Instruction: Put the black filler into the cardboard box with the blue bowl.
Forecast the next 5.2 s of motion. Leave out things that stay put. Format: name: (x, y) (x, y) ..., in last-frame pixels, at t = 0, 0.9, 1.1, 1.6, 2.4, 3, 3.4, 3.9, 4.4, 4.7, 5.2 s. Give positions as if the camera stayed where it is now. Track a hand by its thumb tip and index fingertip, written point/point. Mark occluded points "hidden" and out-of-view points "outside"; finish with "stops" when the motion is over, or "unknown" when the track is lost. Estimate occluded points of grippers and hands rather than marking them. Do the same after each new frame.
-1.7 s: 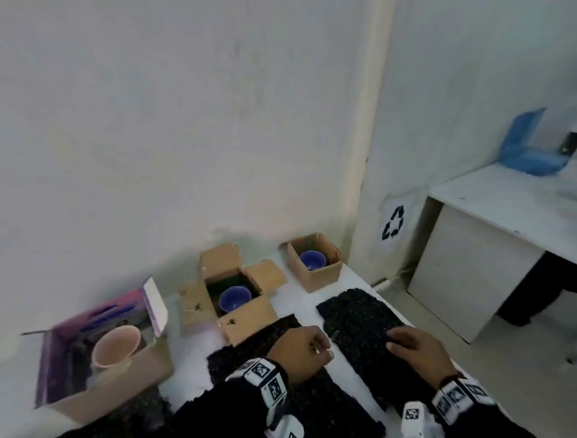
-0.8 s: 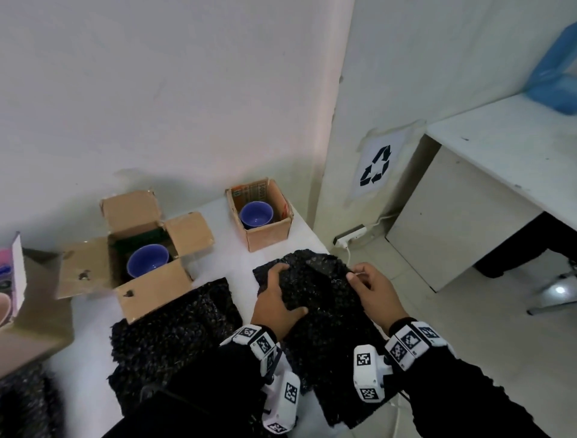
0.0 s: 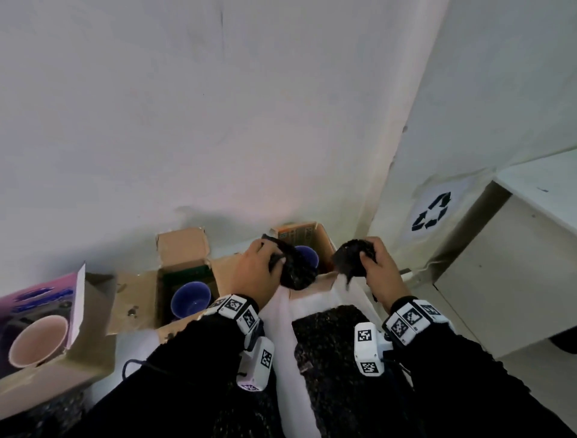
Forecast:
black filler sheet: (311, 265) (300, 246) (300, 244) stops
black filler sheet: (338, 370) (338, 370) (338, 370) (338, 370) (338, 370) (338, 370) (350, 390) (339, 328) (329, 313) (319, 301) (321, 243)
left hand: (282, 260)/(280, 256) (288, 253)/(283, 253) (286, 248)/(286, 222) (284, 237)/(285, 229) (293, 252)/(284, 253) (318, 292)/(303, 273) (322, 351)/(316, 327) (356, 377)/(325, 329) (319, 343)/(315, 334) (300, 313)/(300, 307) (303, 235)/(296, 233)
right hand: (361, 253)/(356, 247) (318, 254)/(312, 243) (318, 246)/(315, 237) (309, 256)/(304, 238) (313, 247)/(316, 249) (334, 276)/(331, 274) (350, 383)/(348, 344) (363, 326)/(375, 334) (342, 328)/(343, 322) (333, 321)/(327, 314) (340, 251)/(332, 251)

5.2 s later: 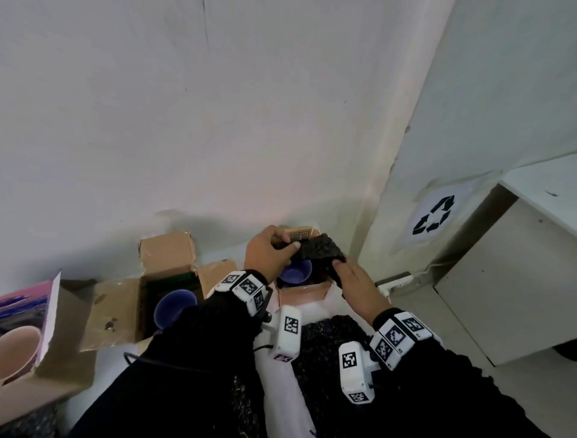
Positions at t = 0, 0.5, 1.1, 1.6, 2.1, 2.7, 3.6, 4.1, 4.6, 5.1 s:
black filler sheet: (316, 250) (310, 249) (308, 251) (313, 263) (318, 270) stops
black filler sheet: (329, 379) (329, 379) (329, 379) (329, 379) (329, 379) (329, 379) (358, 408) (352, 416) (360, 371) (353, 344)
left hand: (295, 243)/(287, 241) (302, 243)/(303, 228) (302, 283)/(304, 277) (317, 301)/(318, 270) (320, 293)/(310, 282) (314, 298)/(316, 287) (330, 372)/(329, 344) (343, 429)/(351, 356) (335, 387)/(335, 379) (353, 386)/(339, 356)
right hand: (334, 260)/(326, 261) (320, 272)/(323, 263) (320, 275)/(324, 280) (314, 247)/(310, 250) (320, 258)/(316, 259) (323, 259)/(323, 263) (351, 353)/(360, 353) (368, 404)/(371, 394) (386, 392)/(393, 390) (371, 398)/(377, 377)

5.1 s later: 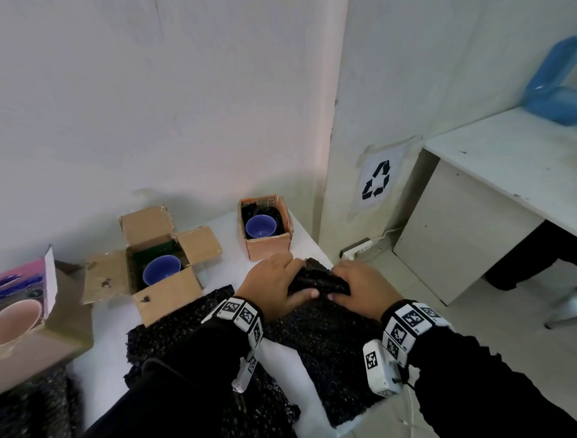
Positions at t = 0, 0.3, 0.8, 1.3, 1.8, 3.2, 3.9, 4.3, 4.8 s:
black filler sheet: (317, 280) (291, 263) (265, 210) (243, 203) (244, 211) (246, 217) stops
left hand: (310, 286)/(300, 272) (266, 269)/(264, 264) (246, 237)/(247, 225) (247, 243)/(250, 234) (242, 238)/(244, 234) (245, 243)/(243, 244) (239, 242)/(242, 232) (239, 242)/(238, 239) (243, 253)/(241, 250)
right hand: (327, 296)/(330, 283) (305, 270)/(306, 262) (288, 211)/(290, 203) (254, 206)/(244, 197) (258, 219)/(243, 216) (268, 221)/(263, 214) (264, 223)/(245, 218) (261, 229)/(245, 220) (267, 230)/(257, 212)

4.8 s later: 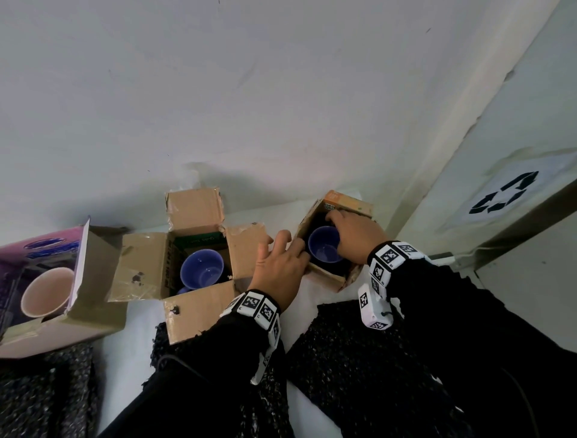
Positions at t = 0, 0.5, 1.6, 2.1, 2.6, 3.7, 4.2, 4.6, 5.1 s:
black filler sheet: (361, 370) (361, 370) (361, 370) (374, 358) (358, 348) (330, 244) (319, 245) (312, 245) (311, 239)
left hand: (299, 271)/(297, 266) (291, 266)/(296, 263) (331, 300)/(336, 282) (351, 402)/(363, 348) (339, 355)/(339, 340) (295, 253)/(304, 248) (313, 269)/(299, 270) (308, 277)/(293, 268) (296, 265)/(299, 262)
right hand: (336, 245)/(328, 217) (343, 232)/(340, 224) (376, 296)/(377, 285) (396, 395)/(403, 386) (360, 405)/(373, 363) (351, 259)/(347, 249) (336, 270)/(341, 276) (341, 270)/(343, 270) (355, 248)/(350, 247)

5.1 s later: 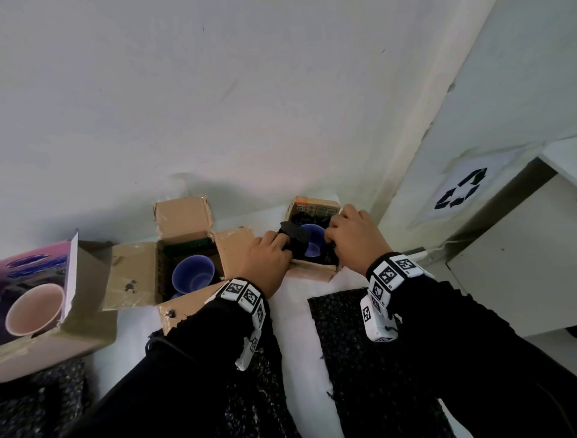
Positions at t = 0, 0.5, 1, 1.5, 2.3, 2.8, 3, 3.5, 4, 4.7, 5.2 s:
black filler sheet: (296, 239) (294, 239) (287, 234) (288, 235) (291, 238) (291, 242) (291, 242) (293, 247) (305, 262) (308, 262) (304, 257)
left hand: (284, 263)/(286, 260) (277, 265)/(281, 262) (268, 269)/(281, 253) (282, 256)/(287, 242) (285, 269)/(290, 249) (279, 265)/(280, 251) (278, 268)/(277, 254) (272, 270)/(279, 258) (285, 278)/(295, 270) (282, 278)/(287, 272) (282, 273)/(288, 268)
right hand: (337, 242)/(332, 242) (337, 241)/(331, 244) (318, 244)/(314, 228) (296, 234)/(285, 229) (291, 236)/(295, 232) (295, 241)/(296, 235) (305, 242)/(295, 232) (308, 245)/(288, 236) (318, 254)/(327, 251) (321, 260)/(339, 254) (318, 240)/(317, 227)

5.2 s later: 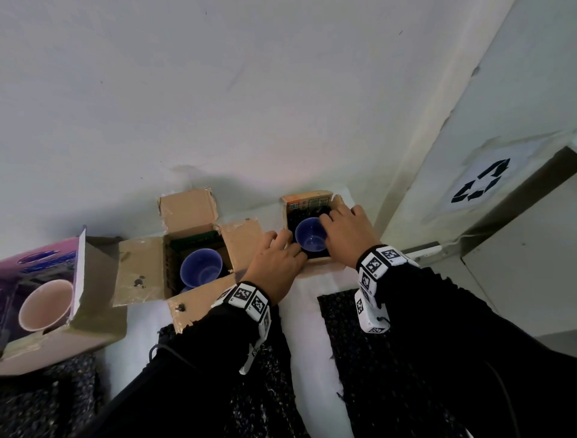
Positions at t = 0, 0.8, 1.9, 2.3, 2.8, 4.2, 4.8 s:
black filler sheet: (380, 368) (380, 368) (333, 232) (318, 208) (318, 228) (322, 250) (318, 257)
small cardboard box with blue bowl: (313, 232) (320, 241) (332, 288) stops
left hand: (291, 270)/(297, 265) (294, 282)/(304, 271) (283, 192)/(295, 170) (295, 242)/(297, 230) (307, 285)/(300, 275) (284, 311)/(293, 305) (321, 291)/(307, 270)
right hand: (328, 237)/(327, 223) (376, 258)/(375, 246) (367, 185)/(360, 165) (348, 230)/(345, 213) (351, 280)/(348, 263) (362, 299)/(355, 303) (334, 267)/(341, 260)

